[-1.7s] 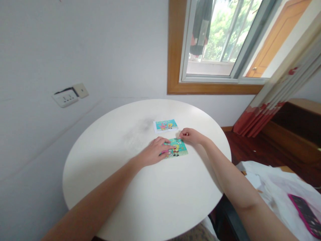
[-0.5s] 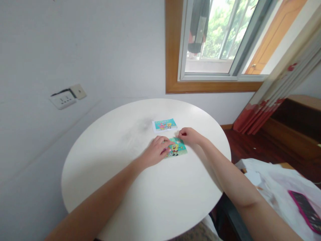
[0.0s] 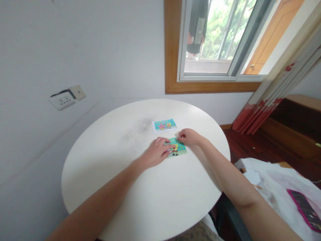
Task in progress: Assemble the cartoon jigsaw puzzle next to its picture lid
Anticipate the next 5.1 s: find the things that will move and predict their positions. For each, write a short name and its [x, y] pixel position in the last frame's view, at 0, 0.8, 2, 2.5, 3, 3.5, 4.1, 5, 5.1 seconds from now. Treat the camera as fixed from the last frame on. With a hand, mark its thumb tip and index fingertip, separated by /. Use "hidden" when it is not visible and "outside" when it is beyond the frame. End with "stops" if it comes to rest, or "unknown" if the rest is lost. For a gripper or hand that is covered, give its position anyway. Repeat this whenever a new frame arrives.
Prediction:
cartoon jigsaw puzzle: [174, 147] [174, 147] [174, 147] [174, 147] [174, 147] [174, 147] [174, 147] [167, 149] [167, 149]
left hand: [170, 152]/[176, 147] [169, 152]/[176, 147] [152, 141]/[154, 139] [151, 145]/[153, 141] [151, 145]/[154, 141] [152, 144]/[154, 141] stops
right hand: [178, 139]/[182, 141] [181, 137]/[181, 142] [181, 133]/[181, 138] [186, 138]/[182, 137] [186, 139]/[181, 138] [185, 139]/[181, 138] [185, 139]/[181, 138] [155, 174]/[157, 154] [156, 173]/[157, 153]

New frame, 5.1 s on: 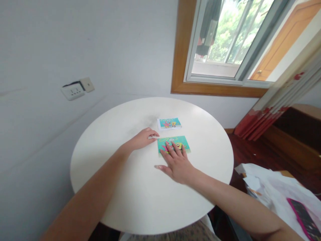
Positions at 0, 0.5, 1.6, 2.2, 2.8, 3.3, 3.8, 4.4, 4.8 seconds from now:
cartoon jigsaw puzzle: [174, 145] [179, 142] [182, 139] [182, 139] [182, 139] [183, 139] [183, 139] [186, 138] [194, 133]
right hand: [160, 168]/[161, 150] [166, 160]/[167, 146] [193, 141]/[190, 136] [202, 136]/[199, 129] [205, 134]/[204, 126] [181, 155]/[179, 142] [181, 155]/[178, 144] [185, 149]/[181, 143] [194, 141]/[190, 137]

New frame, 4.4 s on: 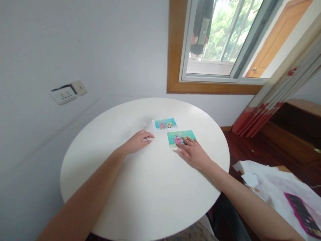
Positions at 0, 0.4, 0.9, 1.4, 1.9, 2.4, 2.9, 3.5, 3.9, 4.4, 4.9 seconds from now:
cartoon jigsaw puzzle: [182, 139] [190, 133] [194, 131] [196, 131] [196, 131] [196, 131] [196, 131] [191, 132] [173, 143] [164, 152] [165, 153]
left hand: [152, 141]/[153, 139] [151, 141]/[153, 139] [152, 140]/[154, 138] [154, 155]/[152, 142] [153, 154]/[151, 144] [153, 154]/[151, 144] [153, 154]/[151, 144] [153, 154]/[152, 144] [157, 154]/[155, 143] [166, 163]/[158, 144] [166, 164]/[158, 146]
right hand: [181, 150]/[177, 144] [190, 142]/[187, 138] [192, 138]/[189, 132] [164, 156]/[165, 142] unknown

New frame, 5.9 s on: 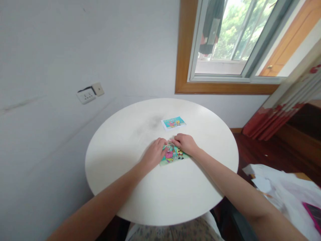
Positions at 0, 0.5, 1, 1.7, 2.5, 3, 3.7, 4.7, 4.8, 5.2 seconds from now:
cartoon jigsaw puzzle: [173, 153] [171, 152] [171, 149] [169, 150] [167, 149] [169, 149] [168, 152] stops
left hand: [167, 149]/[168, 146] [169, 158]/[169, 142] [166, 148]/[167, 148] [166, 145]/[166, 145] [161, 151]/[155, 146] [170, 153]/[164, 150] [166, 146]/[167, 147] [167, 149]/[166, 147] [167, 148]/[166, 147] [160, 155]/[158, 152]
right hand: [171, 141]/[177, 145] [173, 163]/[169, 143] [172, 157]/[174, 148] [171, 141]/[173, 145] [177, 153]/[177, 148] [171, 151]/[175, 146] [169, 146]/[173, 148] [170, 150]/[169, 151] [172, 149]/[170, 150] [178, 158]/[175, 153]

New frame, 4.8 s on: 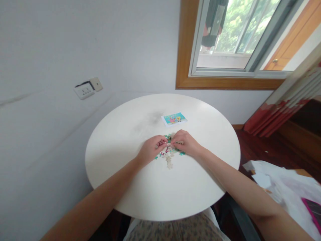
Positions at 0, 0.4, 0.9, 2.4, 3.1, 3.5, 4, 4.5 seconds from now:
left hand: [167, 144]/[166, 143] [160, 152]/[158, 148] [165, 156]/[166, 149] [156, 146]/[164, 142] [160, 148]/[168, 146] [158, 143]/[164, 139] [162, 141]/[167, 134] [166, 142]/[166, 143]
right hand: [172, 145]/[170, 146] [178, 154]/[175, 149] [174, 148]/[171, 148] [180, 148]/[175, 146] [176, 149]/[174, 147] [179, 143]/[175, 143] [175, 139]/[172, 136] [173, 142]/[168, 136]

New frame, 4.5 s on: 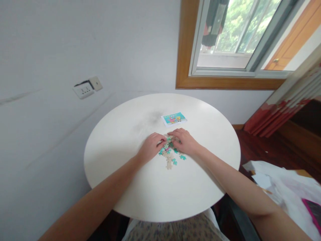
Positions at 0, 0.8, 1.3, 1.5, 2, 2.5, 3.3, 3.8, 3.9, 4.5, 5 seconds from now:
cartoon jigsaw puzzle: [170, 149] [171, 148] [174, 149] [174, 150] [171, 145] [166, 142] [138, 133] stops
left hand: [166, 142]/[166, 142] [165, 143]/[168, 143] [177, 167]/[181, 148] [180, 165]/[180, 146] [186, 158]/[188, 143] [182, 149]/[188, 145] [150, 129]/[152, 128] [185, 162]/[190, 150] [179, 159]/[183, 147] [153, 137]/[154, 131] [170, 149]/[170, 139]
right hand: [173, 142]/[168, 136] [179, 138]/[174, 137] [185, 141]/[177, 136] [181, 144]/[172, 136] [190, 123]/[188, 121] [191, 123]/[188, 121] [191, 121]/[186, 123] [193, 120]/[187, 122] [193, 120]/[187, 122] [190, 121]/[185, 123] [174, 154]/[176, 139]

